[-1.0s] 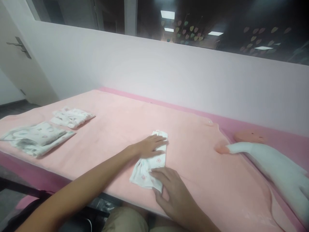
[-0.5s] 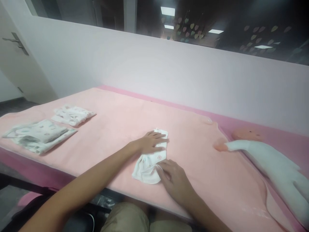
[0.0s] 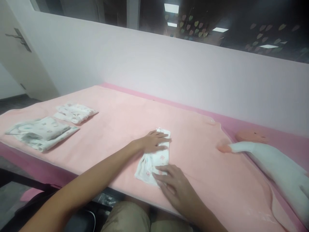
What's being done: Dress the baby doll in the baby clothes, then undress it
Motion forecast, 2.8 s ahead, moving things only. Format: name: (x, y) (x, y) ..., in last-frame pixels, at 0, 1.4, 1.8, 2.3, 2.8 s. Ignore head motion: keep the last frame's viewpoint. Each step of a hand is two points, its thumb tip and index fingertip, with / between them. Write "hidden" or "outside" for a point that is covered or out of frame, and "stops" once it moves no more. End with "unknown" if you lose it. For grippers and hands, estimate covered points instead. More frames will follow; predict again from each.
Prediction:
white baby garment with pink print: (155, 159) (160, 153) (159, 159) (152, 167) (154, 176)
left hand: (168, 149)/(174, 141) (167, 159)/(169, 158) (158, 152)/(160, 155) (148, 153)/(149, 157) (157, 170)/(147, 155)
right hand: (162, 182)/(153, 178) (169, 132)/(168, 133) (167, 137)/(168, 131) (164, 179)/(157, 176) (165, 176)/(167, 157)

